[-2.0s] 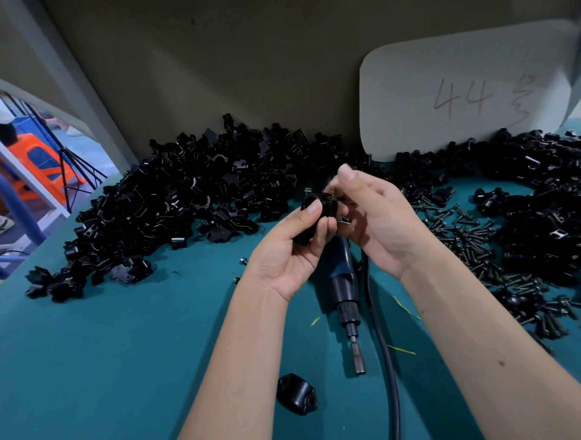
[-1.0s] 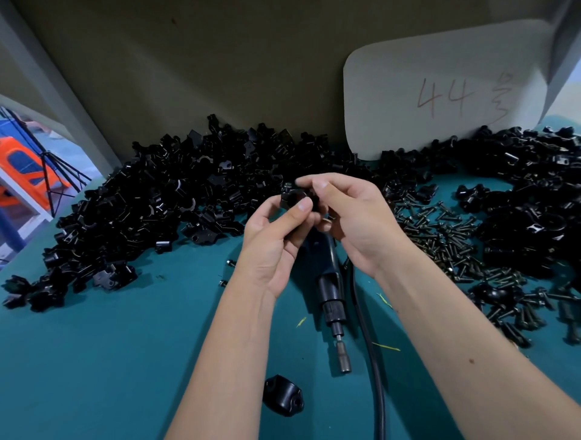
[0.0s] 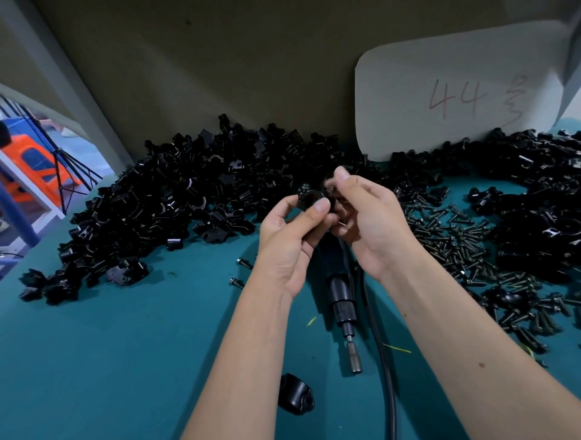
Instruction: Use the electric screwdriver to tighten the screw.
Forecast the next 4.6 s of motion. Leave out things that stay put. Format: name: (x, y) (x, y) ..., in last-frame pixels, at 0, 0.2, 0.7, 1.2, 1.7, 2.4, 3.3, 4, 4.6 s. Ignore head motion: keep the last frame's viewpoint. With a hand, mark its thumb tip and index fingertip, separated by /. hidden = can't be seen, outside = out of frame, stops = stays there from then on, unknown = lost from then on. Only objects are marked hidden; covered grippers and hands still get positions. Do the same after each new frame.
black plastic clamp: (312, 203) (308, 203) (305, 218) (278, 222) (303, 249) (315, 264) (316, 265) (323, 263) (321, 259)
blue electric screwdriver: (336, 274) (336, 274) (336, 274) (335, 263) (391, 193) (444, 184) (452, 173) (456, 178) (458, 180)
left hand: (327, 207)/(319, 199) (322, 204)/(314, 198) (306, 193)/(314, 199) (274, 200)/(278, 221) (311, 232)/(305, 246) (320, 245)/(312, 258) (320, 253)/(312, 263) (326, 242)/(321, 257) (322, 239)/(315, 256)
right hand: (330, 176)/(326, 191) (326, 178)/(319, 189) (329, 172)/(317, 196) (311, 245)/(340, 237) (395, 144)/(379, 161) (432, 147)/(436, 166) (431, 142)/(438, 157) (437, 147)/(445, 163) (441, 149)/(449, 166)

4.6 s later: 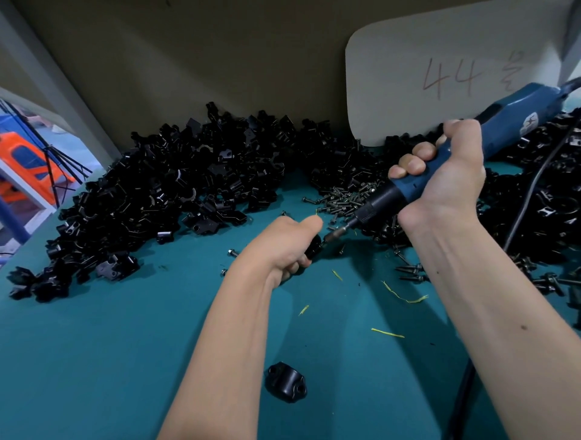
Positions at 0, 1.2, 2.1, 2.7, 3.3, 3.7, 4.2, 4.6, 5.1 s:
black plastic clamp: (313, 247) (307, 226) (317, 229) (314, 228) (319, 230) (298, 235) (294, 237) (296, 238) (300, 239)
blue electric screwdriver: (449, 159) (452, 167) (453, 165) (451, 165) (457, 162) (436, 172) (440, 159) (437, 159) (435, 148)
left hand: (314, 226)/(308, 244) (338, 228)/(337, 220) (341, 228)/(327, 228) (339, 225)/(325, 228) (340, 227)/(311, 232) (326, 234)/(298, 246) (284, 213)/(275, 244) (289, 213)/(280, 245) (289, 210)/(280, 243)
right hand: (434, 128)/(441, 146) (456, 118)/(444, 147) (442, 132)/(444, 152) (440, 133)/(445, 153) (444, 133)/(452, 151) (450, 120)/(433, 153) (442, 111)/(434, 142) (426, 119)/(428, 143) (426, 111)/(432, 133)

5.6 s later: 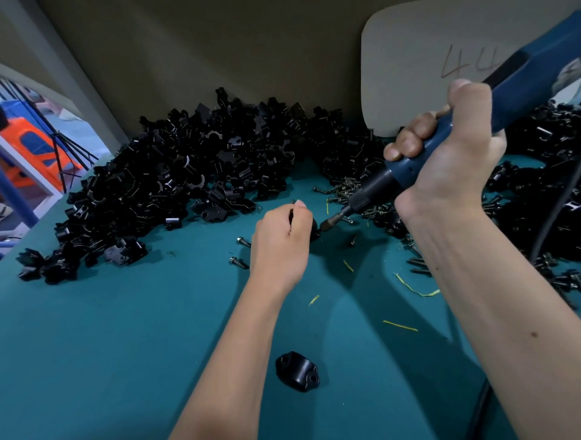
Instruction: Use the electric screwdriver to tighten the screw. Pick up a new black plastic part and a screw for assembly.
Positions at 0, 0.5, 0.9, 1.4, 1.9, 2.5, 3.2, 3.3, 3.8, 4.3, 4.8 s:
black plastic clamp: (312, 230) (311, 238) (292, 246) (294, 245) (306, 245) (300, 235) (268, 209) (276, 211) (299, 219) (302, 210) (302, 203)
blue electric screwdriver: (456, 130) (448, 110) (424, 128) (431, 128) (441, 153) (446, 141) (392, 180) (377, 191) (346, 226) (351, 250) (351, 250)
small metal screw: hidden hidden hidden hidden hidden hidden hidden hidden (315, 203) (318, 189) (318, 185)
left hand: (302, 200)/(297, 237) (307, 210)/(299, 235) (300, 220)/(289, 246) (298, 220)/(289, 244) (302, 224)/(297, 245) (329, 255)/(315, 243) (293, 209)/(276, 213) (300, 208)/(282, 214) (303, 189)/(306, 207) (311, 206)/(318, 201) (316, 205)/(317, 198)
right hand: (437, 97)/(447, 113) (508, 83)/(434, 90) (481, 93)/(415, 110) (510, 71)/(417, 110) (422, 129)/(436, 136) (474, 68)/(441, 121) (415, 129)/(384, 155) (362, 159)/(372, 170) (333, 173)/(376, 189) (320, 181)/(316, 189) (316, 186)/(314, 194)

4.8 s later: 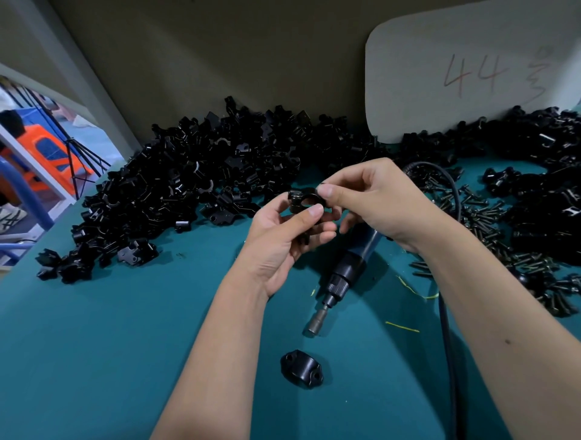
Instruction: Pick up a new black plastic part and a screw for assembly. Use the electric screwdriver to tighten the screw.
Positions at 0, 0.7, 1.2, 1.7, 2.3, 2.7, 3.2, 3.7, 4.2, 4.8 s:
left hand: (320, 209)/(321, 202) (306, 210)/(305, 201) (322, 222)/(318, 209) (310, 207)/(320, 204) (306, 212)/(320, 212) (310, 207)/(332, 206) (310, 207)/(321, 202) (321, 203)/(312, 194) (313, 196)/(312, 192) (314, 198)/(313, 194)
right hand: (320, 190)/(319, 199) (313, 205)/(325, 200) (321, 183)/(315, 192) (318, 189)/(319, 194) (320, 193)/(314, 196) (320, 185)/(310, 192) (306, 185)/(316, 195) (317, 168)/(328, 190) (306, 172)/(309, 183) (320, 169)/(366, 180)

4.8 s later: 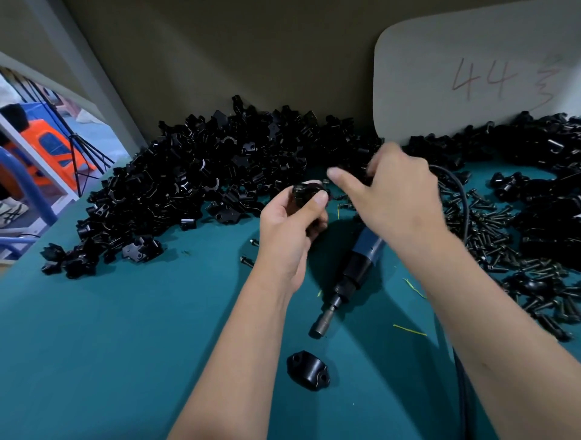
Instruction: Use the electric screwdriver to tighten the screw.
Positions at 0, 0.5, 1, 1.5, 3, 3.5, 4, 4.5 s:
black plastic clamp: (308, 199) (291, 213) (306, 224) (309, 251) (315, 251) (313, 246) (316, 252) (320, 253)
blue electric screwdriver: (364, 251) (376, 225) (438, 148) (454, 162) (450, 161) (454, 169) (457, 160) (454, 163)
small metal screw: hidden (296, 195) (318, 210) (323, 245) hidden hidden hidden hidden
left hand: (323, 199)/(322, 195) (283, 184)/(294, 216) (312, 205)/(301, 230) (319, 234)/(303, 246) (324, 235)/(306, 248) (319, 230)/(303, 246) (326, 235)/(310, 249) (325, 237)/(313, 248)
right hand: (329, 170)/(375, 181) (355, 204)/(404, 175) (461, 92)/(432, 119) (458, 110)/(451, 136) (439, 125)/(444, 136) (443, 132)/(452, 147) (447, 118)/(448, 138) (441, 126)/(448, 139)

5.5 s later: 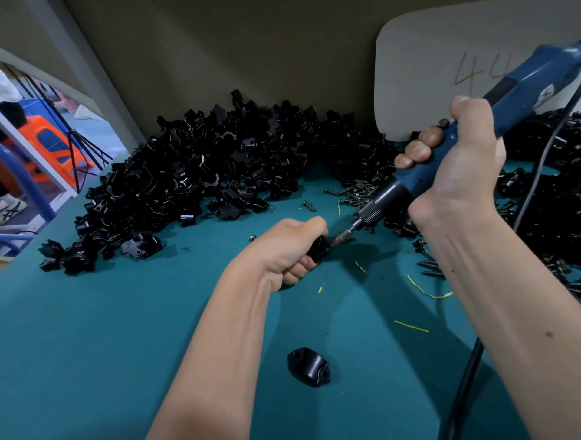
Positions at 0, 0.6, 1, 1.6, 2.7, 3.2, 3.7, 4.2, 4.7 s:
blue electric screwdriver: (458, 141) (453, 164) (458, 158) (455, 153) (453, 155) (452, 152) (451, 152) (450, 154) (450, 158)
right hand: (439, 110)/(447, 127) (449, 117)/(447, 142) (453, 117)/(455, 141) (449, 114)/(453, 136) (443, 117)/(449, 137) (441, 116)/(447, 137) (441, 117)/(445, 137) (439, 118)/(446, 137) (436, 128)/(447, 141)

